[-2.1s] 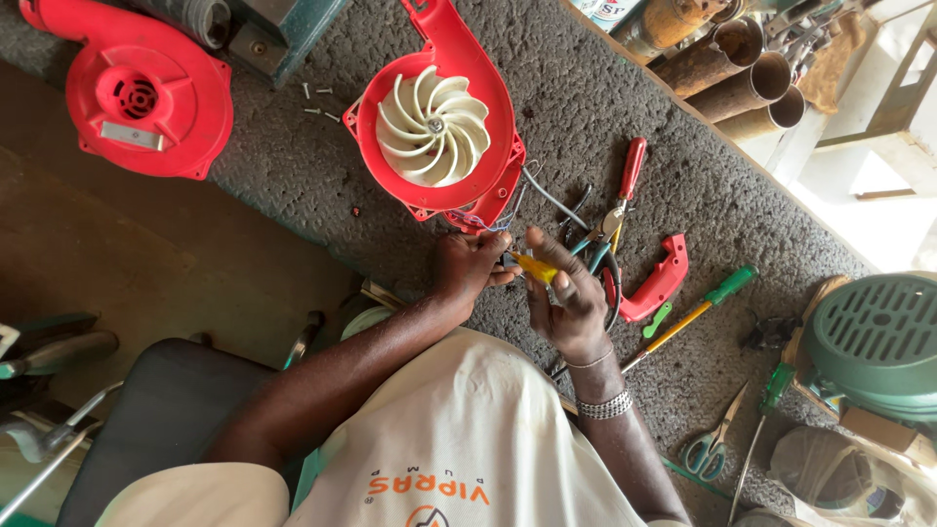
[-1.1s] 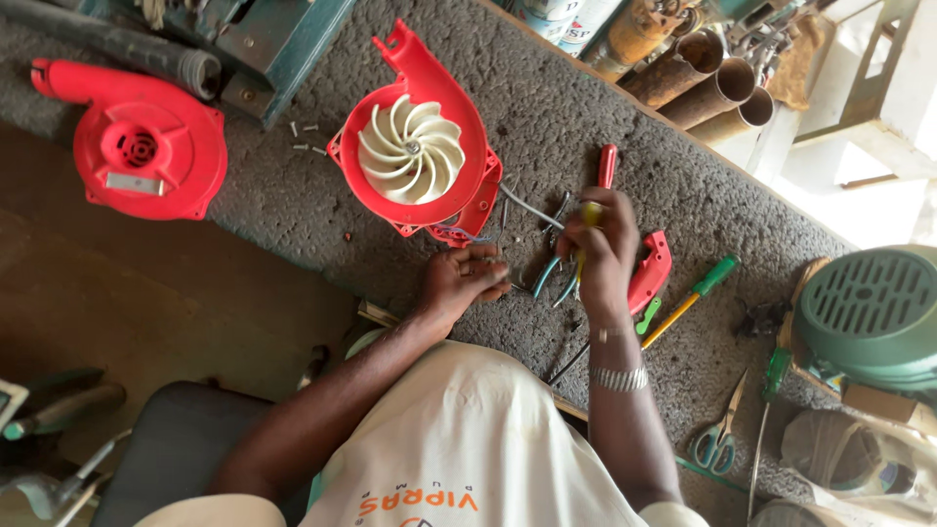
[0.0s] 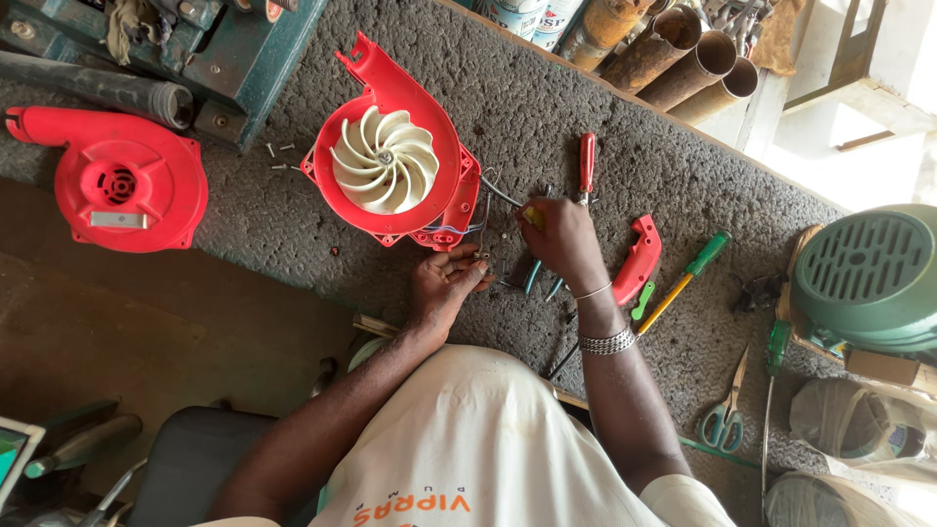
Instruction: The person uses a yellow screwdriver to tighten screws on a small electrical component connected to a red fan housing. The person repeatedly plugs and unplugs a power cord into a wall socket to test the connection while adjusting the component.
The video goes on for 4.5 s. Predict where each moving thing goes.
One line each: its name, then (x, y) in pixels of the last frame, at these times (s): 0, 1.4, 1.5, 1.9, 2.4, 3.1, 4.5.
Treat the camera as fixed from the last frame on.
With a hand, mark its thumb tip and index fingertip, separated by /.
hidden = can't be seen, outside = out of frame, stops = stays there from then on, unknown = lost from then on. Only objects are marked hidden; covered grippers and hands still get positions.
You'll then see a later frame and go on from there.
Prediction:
yellow screwdriver: (531, 217) (505, 252) (505, 254) (501, 254) (537, 230) (510, 245) (527, 243)
right hand: (520, 224)/(522, 215) (497, 262)/(497, 251) (498, 262)/(496, 252) (502, 259)/(499, 252) (530, 245)/(520, 215) (495, 261)/(501, 248) (509, 255)/(505, 248)

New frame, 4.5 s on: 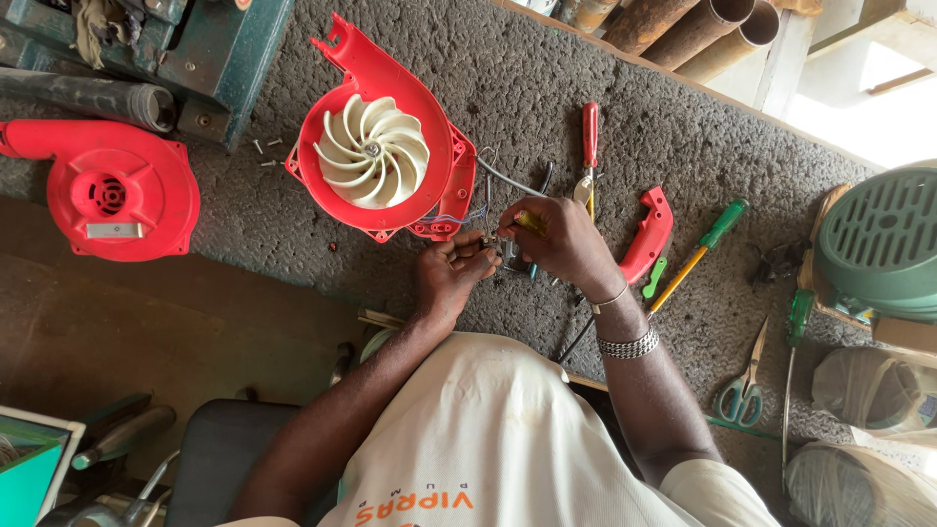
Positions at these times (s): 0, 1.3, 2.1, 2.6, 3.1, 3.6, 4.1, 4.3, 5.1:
yellow screwdriver: (529, 221) (513, 224) (502, 223) (502, 215) (547, 192) (544, 224) (544, 224) (544, 224) (536, 228)
right hand: (510, 234)/(506, 227) (500, 243)/(502, 228) (497, 240)/(498, 227) (493, 232)/(498, 222) (541, 195)/(537, 167) (532, 230)/(556, 208) (528, 231)/(565, 210) (526, 232)/(560, 212) (510, 233)/(553, 215)

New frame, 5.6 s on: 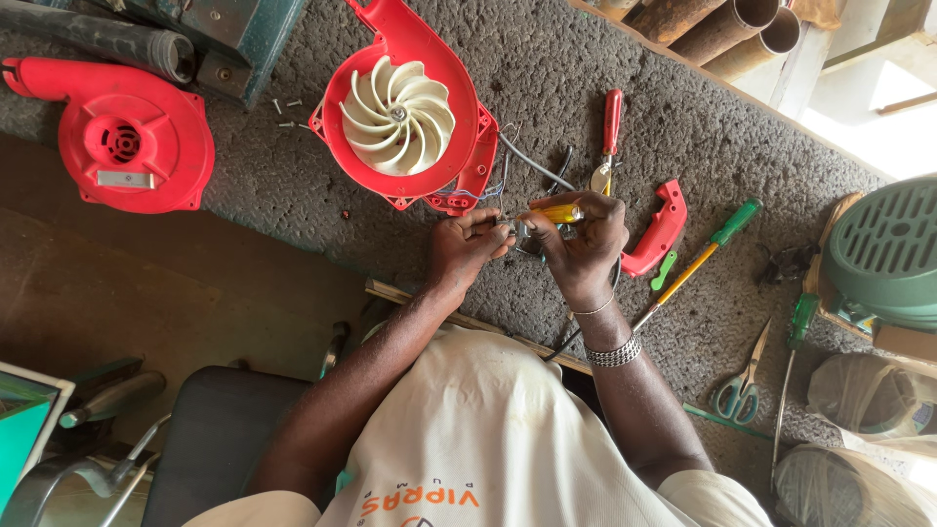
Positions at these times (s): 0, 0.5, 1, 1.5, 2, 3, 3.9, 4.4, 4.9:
yellow screwdriver: (555, 214) (554, 213) (537, 219) (536, 221) (607, 172) (540, 184) (533, 182) (529, 185) (539, 193)
right hand: (530, 218)/(574, 202) (528, 216)/(573, 202) (522, 232)/(555, 214) (525, 224)/(553, 211) (586, 171)/(610, 143) (518, 199)/(520, 187) (514, 201)/(514, 182) (509, 203)/(509, 182) (513, 207)/(516, 192)

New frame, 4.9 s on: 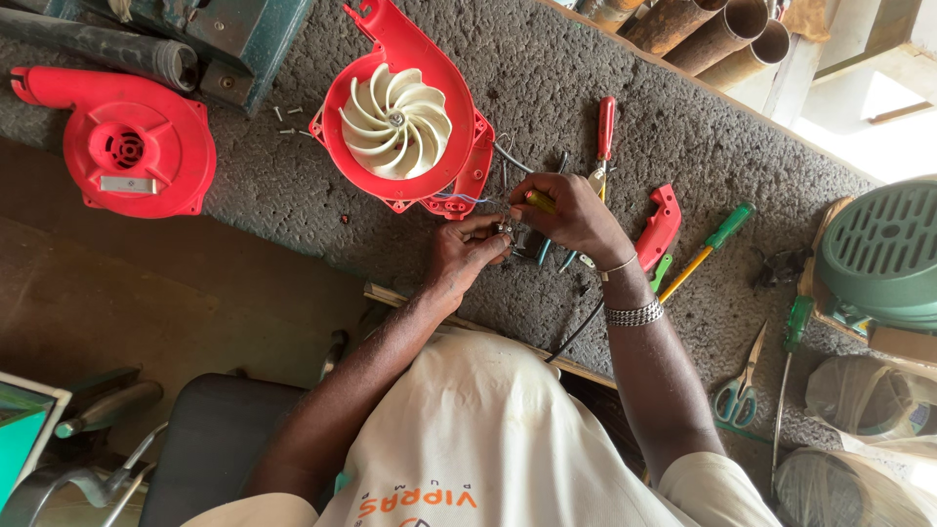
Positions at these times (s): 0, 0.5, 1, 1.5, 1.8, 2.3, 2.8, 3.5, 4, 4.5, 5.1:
yellow screwdriver: (539, 199) (566, 215) (560, 235) (548, 240) (549, 228) (543, 230) (542, 235) (541, 229) (545, 226) (603, 200) (525, 214)
right hand: (513, 214)/(516, 199) (572, 219)/(582, 196) (556, 247)/(579, 226) (532, 248)/(565, 228) (542, 233)/(575, 222) (536, 233)/(571, 222) (537, 233)/(573, 223) (530, 234)/(569, 221) (537, 231)/(573, 217) (583, 189)/(592, 172) (510, 226)/(514, 219)

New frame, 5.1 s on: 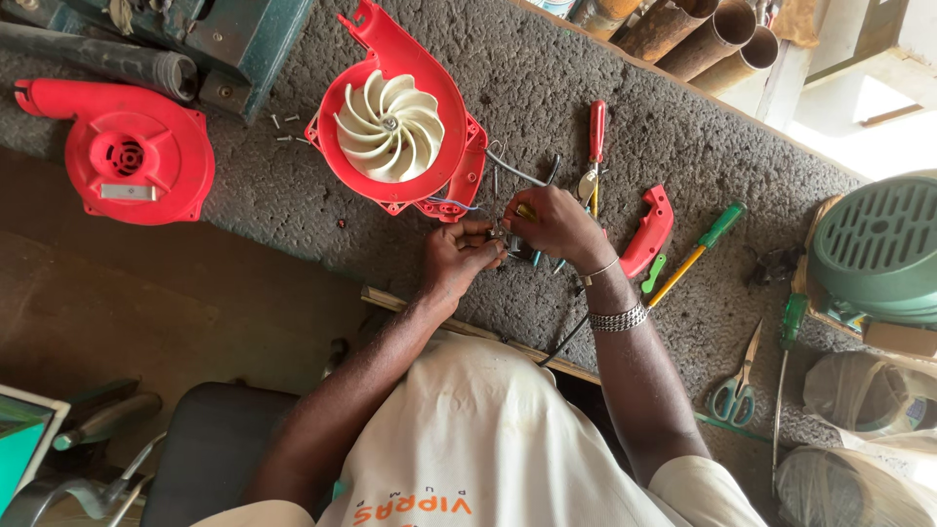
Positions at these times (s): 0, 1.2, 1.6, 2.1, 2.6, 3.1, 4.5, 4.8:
yellow screwdriver: (524, 212) (545, 236) (545, 237) (536, 232) (534, 226) (536, 233) (532, 245) (528, 247)
right hand: (509, 224)/(513, 218) (544, 241)/(557, 226) (542, 243)/(557, 227) (529, 232)/(558, 216) (530, 229)/(559, 214) (539, 242)/(544, 224) (543, 255)/(550, 245) (536, 260)/(546, 259)

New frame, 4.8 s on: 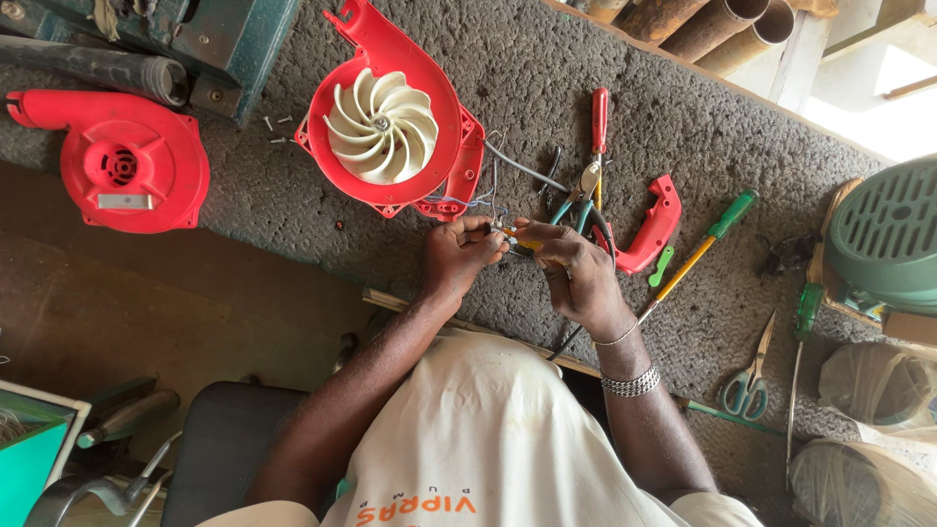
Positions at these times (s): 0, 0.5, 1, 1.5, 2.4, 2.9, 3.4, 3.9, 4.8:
yellow screwdriver: (527, 242) (535, 240) (659, 233) (715, 410) (810, 471) outside outside outside outside
small wired electrical switch: (501, 231) (501, 232) (503, 236) (537, 237) (533, 230) (508, 215) (510, 218) (513, 224) (540, 239)
black power cord with plug: (568, 341) (568, 341) (568, 341) (568, 341) (753, 389) outside outside outside outside
left hand: (497, 235)/(495, 224) (496, 237)/(492, 226) (498, 241)/(493, 228) (535, 250)/(530, 234) (536, 238)/(530, 227) (510, 224)/(502, 213) (513, 225)/(502, 214) (518, 231)/(504, 220) (541, 249)/(534, 239)
right hand: (535, 254)/(544, 253) (550, 245)/(540, 232) (653, 233)/(679, 203) (707, 398)/(710, 393) (817, 484)/(819, 466) outside outside outside outside

